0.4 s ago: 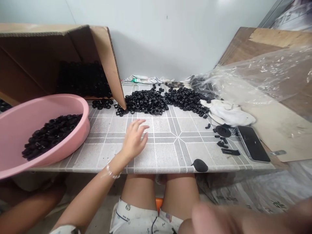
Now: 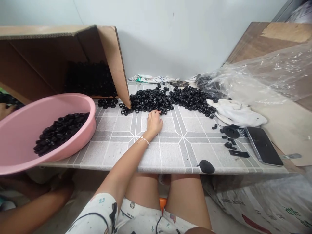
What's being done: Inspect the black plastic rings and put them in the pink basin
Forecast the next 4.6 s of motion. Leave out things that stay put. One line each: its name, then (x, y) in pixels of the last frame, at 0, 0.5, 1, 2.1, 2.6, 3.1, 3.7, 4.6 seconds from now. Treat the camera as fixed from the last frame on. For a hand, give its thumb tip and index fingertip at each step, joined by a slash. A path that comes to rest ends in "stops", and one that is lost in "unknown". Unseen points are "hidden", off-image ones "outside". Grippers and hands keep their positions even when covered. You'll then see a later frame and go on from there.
left hand: (159, 120)/(162, 113) (163, 121)/(166, 116) (162, 124)/(165, 125) (152, 117)/(155, 114) (158, 117)/(159, 114) (155, 116)/(156, 113) (158, 118)/(159, 114) (157, 115)/(158, 115)

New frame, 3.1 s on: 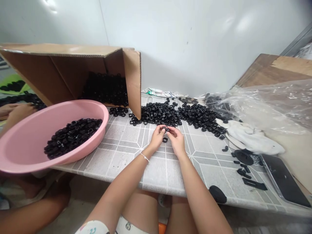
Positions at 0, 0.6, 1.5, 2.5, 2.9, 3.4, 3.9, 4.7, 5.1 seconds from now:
left hand: (165, 129)/(166, 127) (167, 132)/(169, 128) (167, 128)/(167, 128) (170, 133)/(171, 129) (171, 133)/(172, 130) (168, 130)/(167, 127) (167, 130)/(166, 127) (174, 135)/(175, 133) (172, 133)/(173, 131)
right hand: (167, 132)/(167, 128) (169, 133)/(169, 130) (168, 132)/(167, 127) (172, 130)/(171, 130) (177, 128)/(172, 133) (177, 127)/(172, 131) (177, 127)/(171, 134) (175, 130)/(171, 136) (173, 130)/(171, 135)

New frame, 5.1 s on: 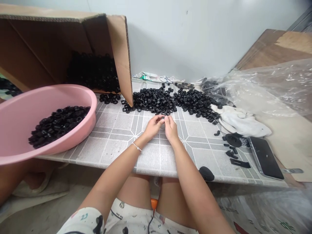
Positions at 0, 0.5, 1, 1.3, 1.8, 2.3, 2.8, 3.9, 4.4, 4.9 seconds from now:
black plastic ring: (162, 119) (165, 119) (70, 112) hidden hidden hidden hidden hidden hidden hidden
black plastic ring: hidden hidden (170, 120) (169, 121) (162, 121) stops
black plastic ring: hidden hidden (158, 115) (158, 115) (157, 115) (158, 116) (159, 117) (163, 115) (164, 117) (161, 114)
left hand: (166, 120)/(167, 118) (167, 121)/(169, 116) (75, 113)/(67, 105) (102, 110)/(95, 98) (157, 120)/(158, 117) (158, 120)/(158, 119) (160, 120)/(162, 114) (163, 117)/(159, 117) (163, 115)/(162, 117) (159, 112)/(158, 114)
right hand: (166, 117)/(164, 122) (170, 114)/(162, 118) (181, 115)/(178, 116) (166, 121)/(166, 117) (189, 116)/(187, 112) (182, 108)/(184, 106) (162, 119)/(159, 113) (163, 117)/(163, 117) (171, 113)/(167, 123) (166, 115)/(165, 112)

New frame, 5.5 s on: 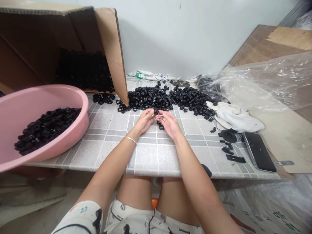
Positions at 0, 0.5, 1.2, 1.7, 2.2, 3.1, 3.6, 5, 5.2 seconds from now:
left hand: (154, 110)/(153, 112) (153, 110)/(152, 111) (158, 112)/(157, 117) (160, 115)/(160, 116) (164, 119)/(164, 115) (155, 124)/(158, 117) (157, 124)/(157, 123) (156, 120)/(155, 116) (156, 121)/(156, 118)
right hand: (163, 113)/(161, 114) (163, 113)/(161, 110) (157, 118)/(157, 115) (161, 116)/(161, 120) (165, 111)/(160, 116) (179, 116)/(181, 107) (182, 114)/(184, 112) (156, 119)/(156, 117) (156, 119)/(156, 118)

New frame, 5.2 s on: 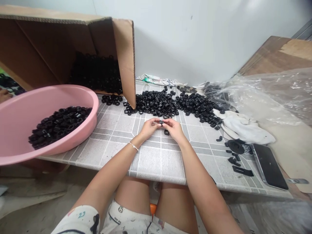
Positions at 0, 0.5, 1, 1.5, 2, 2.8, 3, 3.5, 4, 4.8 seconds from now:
right hand: (162, 123)/(162, 122) (161, 122)/(159, 117) (163, 125)/(161, 125) (162, 123)/(161, 119) (161, 124)/(161, 125) (163, 123)/(164, 123) (163, 123)/(164, 124) (162, 124)/(163, 121) (161, 125)/(160, 124) (169, 118)/(164, 121)

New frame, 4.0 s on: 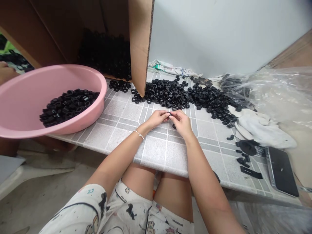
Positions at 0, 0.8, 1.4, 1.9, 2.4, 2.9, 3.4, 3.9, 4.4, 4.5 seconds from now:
left hand: (173, 113)/(171, 117) (173, 114)/(171, 113) (169, 112)/(167, 110) (171, 113)/(168, 112) (172, 114)/(170, 112) (172, 116)/(171, 113) (173, 115)/(172, 115) (173, 118)/(174, 115) (171, 114)/(169, 117) (171, 114)/(169, 118)
right hand: (169, 115)/(168, 114) (179, 108)/(172, 112) (175, 110)/(170, 110) (176, 110)/(173, 114) (173, 111)/(171, 114) (176, 111)/(173, 118) (177, 111)/(174, 118) (178, 108)/(173, 119) (174, 110)/(172, 118) (174, 111)/(172, 118)

